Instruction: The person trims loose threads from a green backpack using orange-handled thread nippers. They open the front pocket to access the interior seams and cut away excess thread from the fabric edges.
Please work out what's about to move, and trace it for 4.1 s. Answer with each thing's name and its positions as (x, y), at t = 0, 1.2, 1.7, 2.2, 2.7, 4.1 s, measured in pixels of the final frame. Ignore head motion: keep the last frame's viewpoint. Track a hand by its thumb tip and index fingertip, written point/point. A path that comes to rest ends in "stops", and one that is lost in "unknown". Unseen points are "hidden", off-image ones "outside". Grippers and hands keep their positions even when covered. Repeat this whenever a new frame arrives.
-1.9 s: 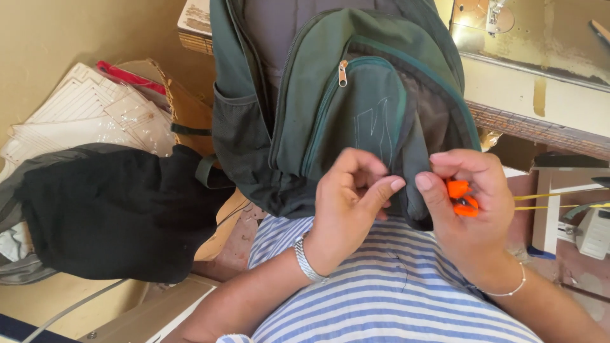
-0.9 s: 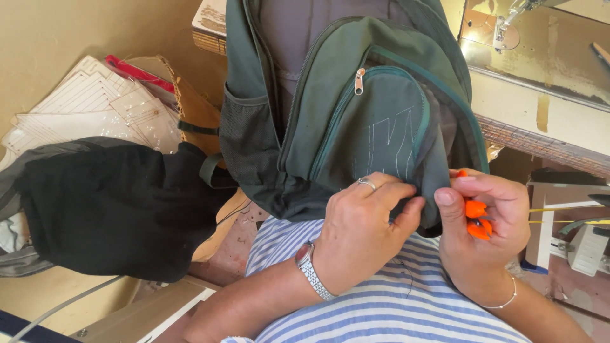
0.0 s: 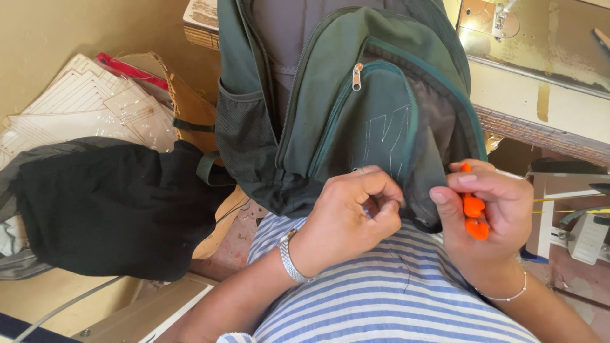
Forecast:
green backpack: (344, 105) (349, 98) (352, 100) stops
orange-handled thread nippers: (473, 208) (485, 209) (505, 215) (511, 211) (492, 226) (465, 226)
left hand: (392, 204)/(399, 208) (400, 150)/(403, 168) (441, 194)/(431, 177) (439, 183)/(406, 166) (435, 189)/(426, 197) (434, 203)/(431, 202)
right hand: (436, 192)/(460, 184) (444, 203)/(461, 175) (456, 200)/(484, 181) (457, 195)/(477, 171) (445, 204)/(468, 190) (457, 236)/(449, 202)

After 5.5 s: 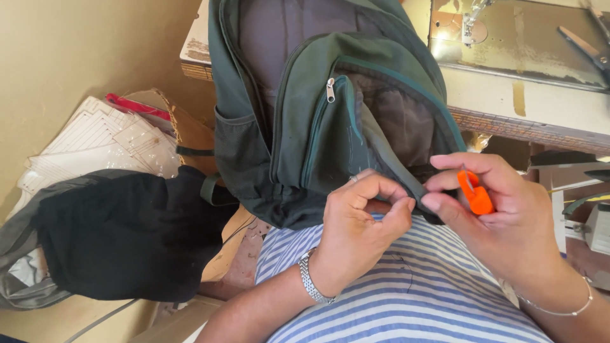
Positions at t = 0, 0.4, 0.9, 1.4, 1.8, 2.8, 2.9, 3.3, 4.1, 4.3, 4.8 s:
orange-handled thread nippers: (475, 193) (472, 179) (464, 197) (467, 195) (441, 219) (434, 215) (434, 214) (429, 215) (473, 169) (464, 182) (458, 177)
left hand: (410, 202)/(406, 206) (411, 203)/(406, 205) (402, 201)/(396, 201) (408, 197)/(406, 197) (408, 196)/(407, 198) (408, 203)/(405, 206) (409, 203)/(404, 205) (408, 206)/(403, 210) (397, 196)/(387, 199) (403, 194)/(387, 189) (401, 196)/(400, 198)
right hand: (427, 199)/(438, 161) (433, 194)/(441, 161) (427, 200)/(446, 169) (469, 217)/(453, 171) (441, 228)/(428, 206) (439, 220)/(425, 219) (441, 219)/(425, 223) (436, 216)/(423, 225) (431, 184)/(451, 152) (424, 190)/(448, 159) (428, 183)/(447, 153)

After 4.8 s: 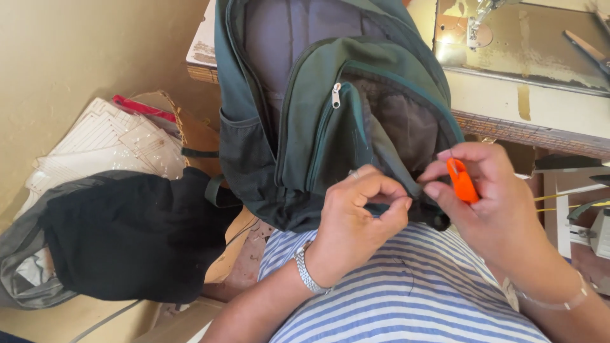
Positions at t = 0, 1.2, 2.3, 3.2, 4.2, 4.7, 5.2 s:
orange-handled thread nippers: (462, 182) (445, 219) (438, 218) (442, 230) (458, 179) (469, 187) (459, 204)
left hand: (405, 200)/(404, 203) (408, 200)/(405, 202) (405, 198)/(403, 200) (406, 204)/(405, 207) (397, 203)/(396, 204) (397, 197)/(387, 203) (398, 190)/(394, 192)
right hand: (432, 188)/(452, 158) (450, 228)/(434, 209) (445, 227)/(426, 210) (444, 215)/(416, 220) (423, 182)/(451, 152) (423, 188)/(456, 157) (421, 190)/(453, 166)

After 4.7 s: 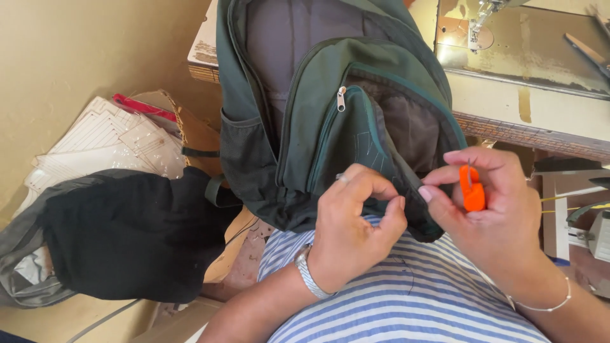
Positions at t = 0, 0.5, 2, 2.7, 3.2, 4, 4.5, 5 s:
orange-handled thread nippers: (471, 189) (461, 205) (438, 227) (438, 227) (433, 223) (462, 192) (473, 176) (469, 199)
left hand: (399, 198)/(389, 204) (400, 191)/(396, 192) (400, 201)/(399, 204) (400, 200)/(399, 205) (403, 202)/(401, 207) (399, 201)/(398, 204) (400, 210)/(399, 210) (402, 202)/(394, 193)
right hand: (424, 189)/(458, 158) (422, 191)/(455, 168) (431, 238)/(424, 211) (433, 238)/(424, 211) (431, 235)/(419, 215) (420, 194)/(448, 160) (430, 193)/(458, 157) (430, 200)/(468, 170)

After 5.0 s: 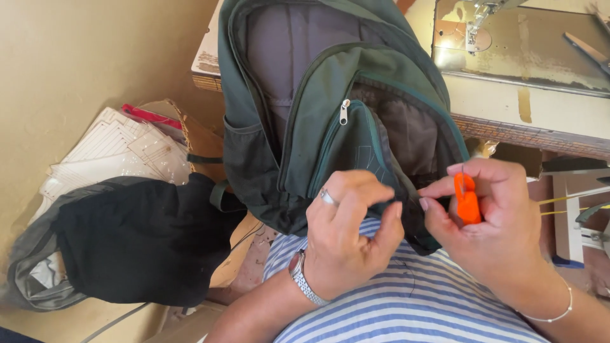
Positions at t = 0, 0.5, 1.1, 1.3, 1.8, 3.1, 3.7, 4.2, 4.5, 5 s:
orange-handled thread nippers: (466, 198) (458, 205) (461, 200) (464, 205) (459, 185) (434, 230) (448, 238) (465, 187) (478, 187) (465, 203)
left hand: (396, 202)/(388, 193) (382, 165)/(377, 179) (405, 206)/(399, 197) (402, 202)/(399, 196) (397, 199)/(399, 205) (404, 204)/(405, 206) (402, 204)/(404, 206) (396, 206)/(400, 211) (394, 200)/(392, 206) (404, 197)/(403, 193)
right hand: (428, 200)/(465, 169) (427, 202)/(436, 190) (424, 197)/(462, 176) (427, 203)/(462, 182) (428, 197)/(457, 155) (439, 242)/(426, 216) (457, 247)/(430, 225) (425, 192)/(455, 165) (428, 202)/(456, 168) (420, 209)/(447, 178)

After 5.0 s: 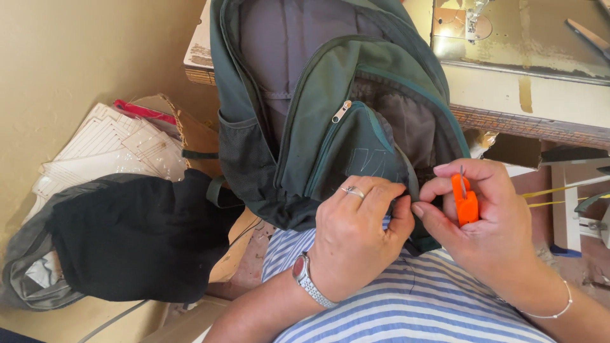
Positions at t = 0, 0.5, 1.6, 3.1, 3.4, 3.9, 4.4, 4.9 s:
orange-handled thread nippers: (464, 199) (460, 189) (424, 229) (451, 196) (450, 215) (470, 209) (433, 241) (431, 226)
left hand: (402, 195)/(401, 190) (387, 199)/(392, 203) (393, 209)/(396, 211) (388, 207)/(394, 205) (394, 206)/(390, 207) (401, 220)/(395, 226) (399, 207)/(396, 208) (398, 206)/(394, 209)
right hand: (419, 206)/(446, 174) (422, 199)/(457, 170) (430, 242)/(414, 221) (418, 195)/(441, 170) (414, 212)/(431, 187) (438, 194)/(454, 178) (430, 256)/(419, 220) (431, 239)/(423, 210)

